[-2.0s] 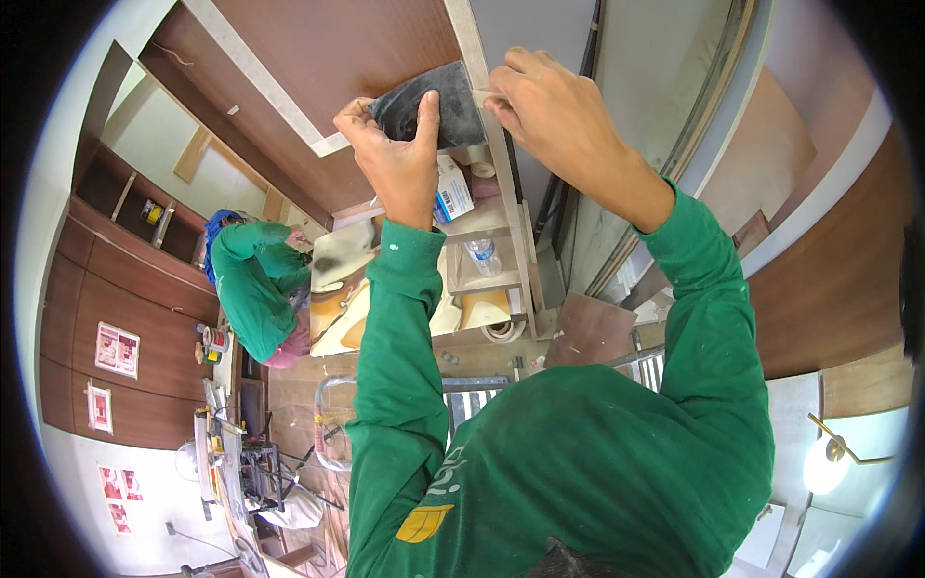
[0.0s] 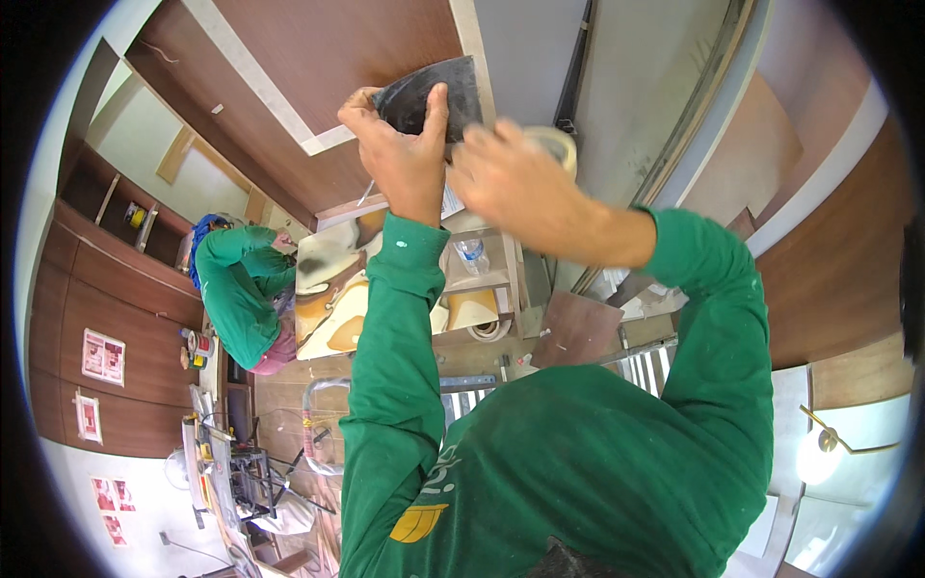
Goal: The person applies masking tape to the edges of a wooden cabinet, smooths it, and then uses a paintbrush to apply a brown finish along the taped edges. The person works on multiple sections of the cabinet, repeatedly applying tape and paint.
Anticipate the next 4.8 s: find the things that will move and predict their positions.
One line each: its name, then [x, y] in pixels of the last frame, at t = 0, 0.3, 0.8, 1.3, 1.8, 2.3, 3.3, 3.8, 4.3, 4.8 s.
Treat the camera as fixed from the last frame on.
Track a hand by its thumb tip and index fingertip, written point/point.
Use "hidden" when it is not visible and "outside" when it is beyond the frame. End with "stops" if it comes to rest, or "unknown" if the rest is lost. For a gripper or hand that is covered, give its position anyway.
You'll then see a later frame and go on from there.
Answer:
dark flat scraper blade: [431, 101] [481, 195] [511, 171] [396, 193] [468, 357] [433, 421] [575, 573] [556, 555] [524, 554] [520, 546]
roll of beige masking tape: [548, 152] [533, 371] [572, 318] [580, 308] [511, 333] [546, 439] [581, 556] hidden hidden hidden
left hand: [444, 88]/[379, 91] [474, 194]/[419, 112] [497, 184]/[490, 93] [401, 206]/[350, 133] [445, 348]/[452, 328] [418, 430]/[414, 412] outside [562, 567]/[570, 566] [521, 561]/[531, 566] [518, 549]/[526, 556]
right hand: [476, 193]/[478, 181] [540, 340]/[542, 332] [572, 296]/[578, 290] [575, 292]/[581, 286] [507, 302]/[500, 285] [407, 420]/[388, 421] [422, 516]/[408, 519] [423, 513]/[411, 515] [415, 493]/[406, 495] [395, 471]/[391, 471]

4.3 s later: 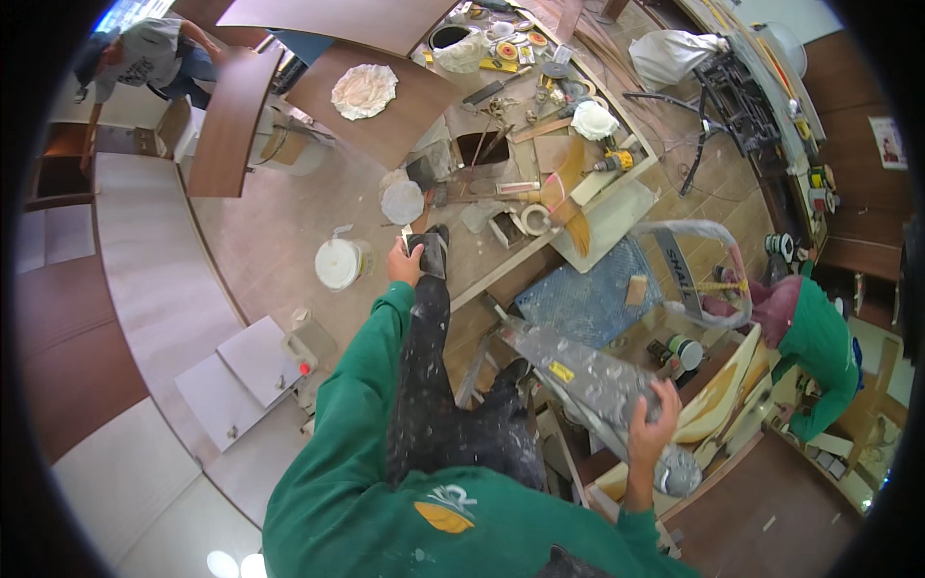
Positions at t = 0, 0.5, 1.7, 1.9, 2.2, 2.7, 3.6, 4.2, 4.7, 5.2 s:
dark flat scraper blade: [423, 251] [422, 214] [413, 208] stops
long thin red-handled paintbrush: [484, 152] [484, 152] [475, 149] [501, 130] [508, 154] [488, 153] [496, 150] [531, 172] [543, 176] [549, 173]
left hand: [420, 246]/[400, 238] [423, 212]/[406, 205] [503, 259]/[495, 253] [498, 253]/[490, 247] stops
right hand: [644, 399]/[652, 388] [674, 425]/[678, 419] [476, 170]/[479, 165] [508, 149]/[505, 144] [512, 153]/[506, 151] [482, 153]/[483, 152] [488, 150]/[489, 152] [537, 176]/[534, 171] [551, 178]/[549, 176] [557, 169]/[554, 170]

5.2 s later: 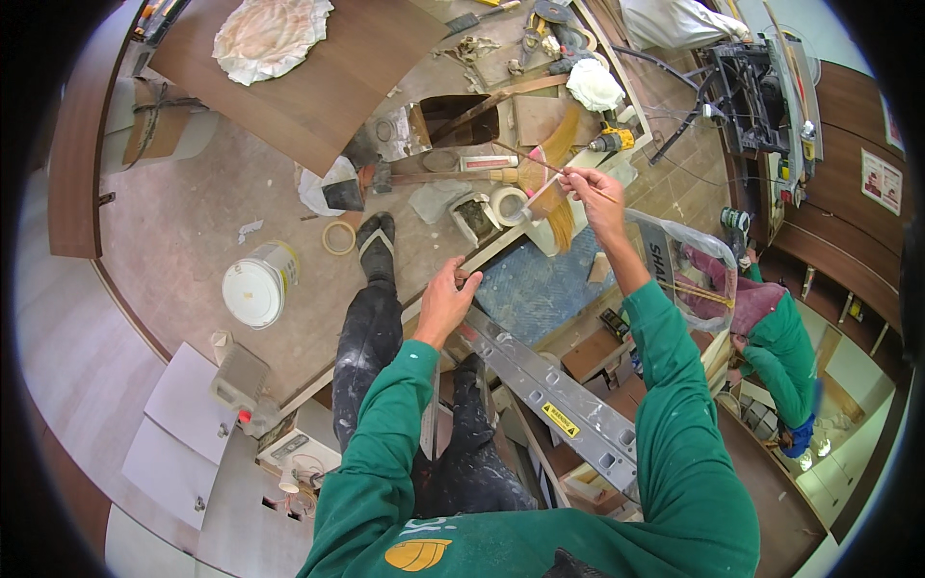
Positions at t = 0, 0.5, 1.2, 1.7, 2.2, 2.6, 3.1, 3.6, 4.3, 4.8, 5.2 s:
long thin red-handled paintbrush: [556, 171] [472, 128] [488, 123] [556, 145] [560, 154] [621, 227] outside hidden hidden hidden hidden
left hand: [480, 275]/[462, 258] [476, 275]/[459, 257] [473, 271]/[456, 255] [476, 276]/[459, 260] [477, 278]/[460, 261] [459, 291]/[446, 274] [600, 318]/[593, 305] [697, 474]/[700, 447] [603, 421]/[624, 385] [603, 366]/[622, 360] [602, 373]/[622, 363]
right hand: [574, 172]/[566, 168] [466, 133]/[464, 124] [497, 121]/[491, 119] [573, 151]/[566, 144] [569, 165]/[561, 155] [620, 223]/[606, 213] outside unknown

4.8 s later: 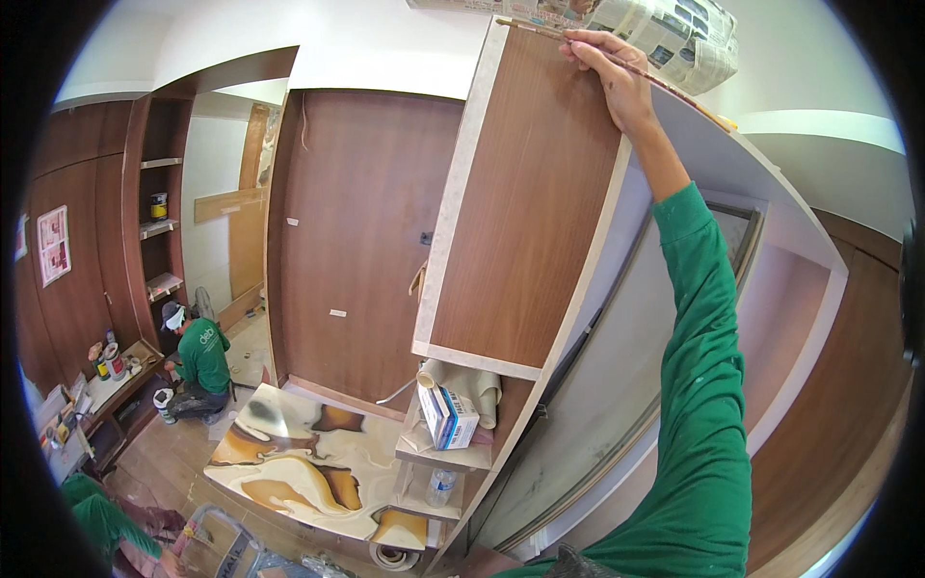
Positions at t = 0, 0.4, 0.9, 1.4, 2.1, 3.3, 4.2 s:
long thin red-handled paintbrush: [614, 59] [621, 42] [617, 31] [616, 26] [614, 27] [606, 58] [608, 74]
right hand: [578, 46]/[564, 36] [574, 36]/[560, 29] [571, 27]/[555, 23] [566, 23]/[550, 17] [563, 20]/[546, 11] [555, 58]/[539, 53] [554, 73]/[536, 65]

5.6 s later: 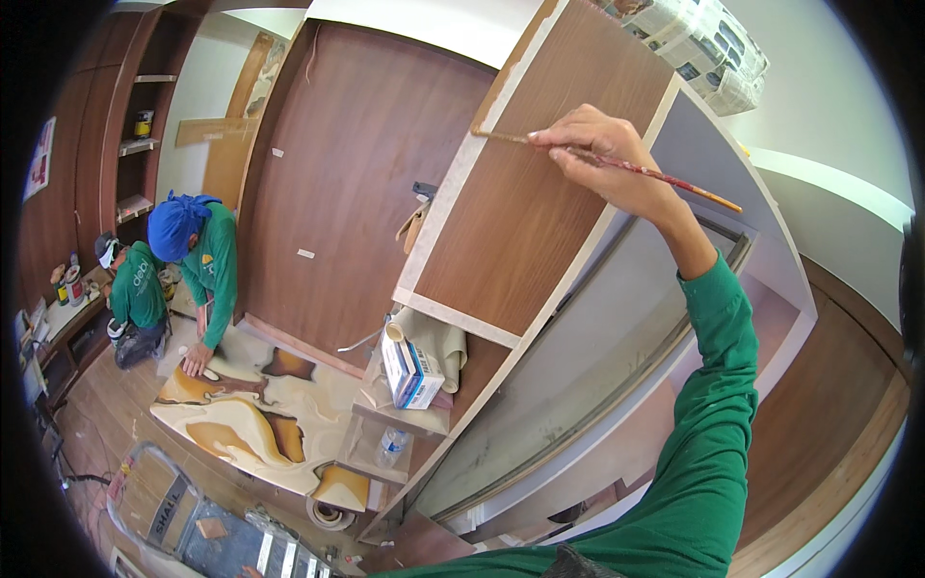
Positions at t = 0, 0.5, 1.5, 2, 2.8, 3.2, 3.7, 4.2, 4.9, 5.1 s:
long thin red-handled paintbrush: [610, 162] [611, 169] [660, 69] [666, 35] [671, 37] [668, 36] [663, 46] [659, 62] [604, 178] [588, 213]
right hand: [562, 153]/[540, 141] [559, 158]/[539, 144] [615, 52]/[597, 36] [623, 17]/[609, 4] [625, 22]/[608, 10] [623, 25]/[611, 10] [620, 30]/[601, 19] [615, 48]/[595, 35] [564, 164]/[538, 153] [546, 195]/[521, 185]

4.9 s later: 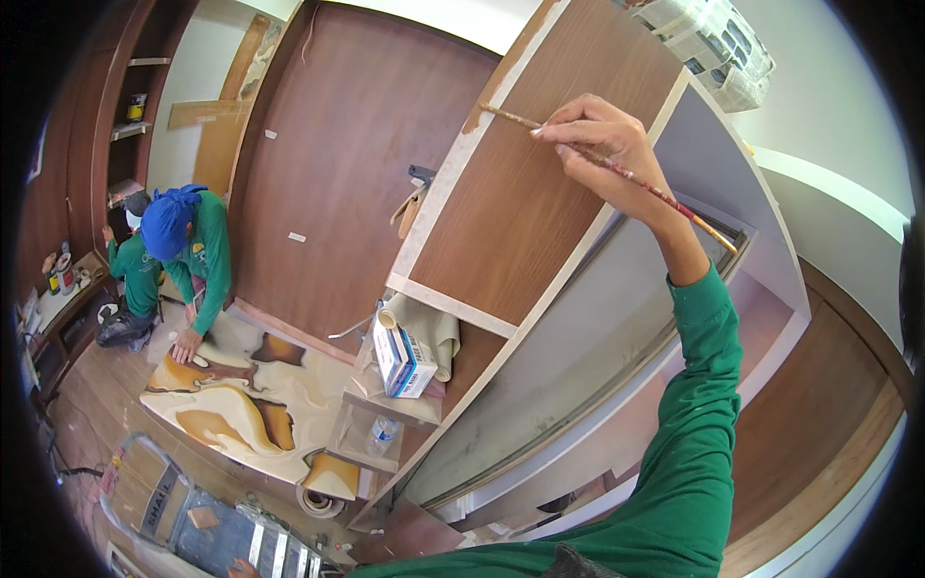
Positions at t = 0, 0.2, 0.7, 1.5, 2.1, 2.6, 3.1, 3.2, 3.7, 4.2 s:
long thin red-handled paintbrush: [610, 166] [592, 201] [589, 204] [582, 200] [563, 233] [551, 252] [616, 148] [623, 137] [669, 61] [311, 436]
right hand: [569, 150]/[542, 137] [549, 181]/[523, 170] [547, 180]/[538, 160] [543, 182]/[530, 164] [526, 211]/[512, 194] [518, 229]/[501, 216] [574, 124]/[564, 105] [582, 109]/[572, 88] [626, 33]/[621, 15] [281, 439]/[254, 430]

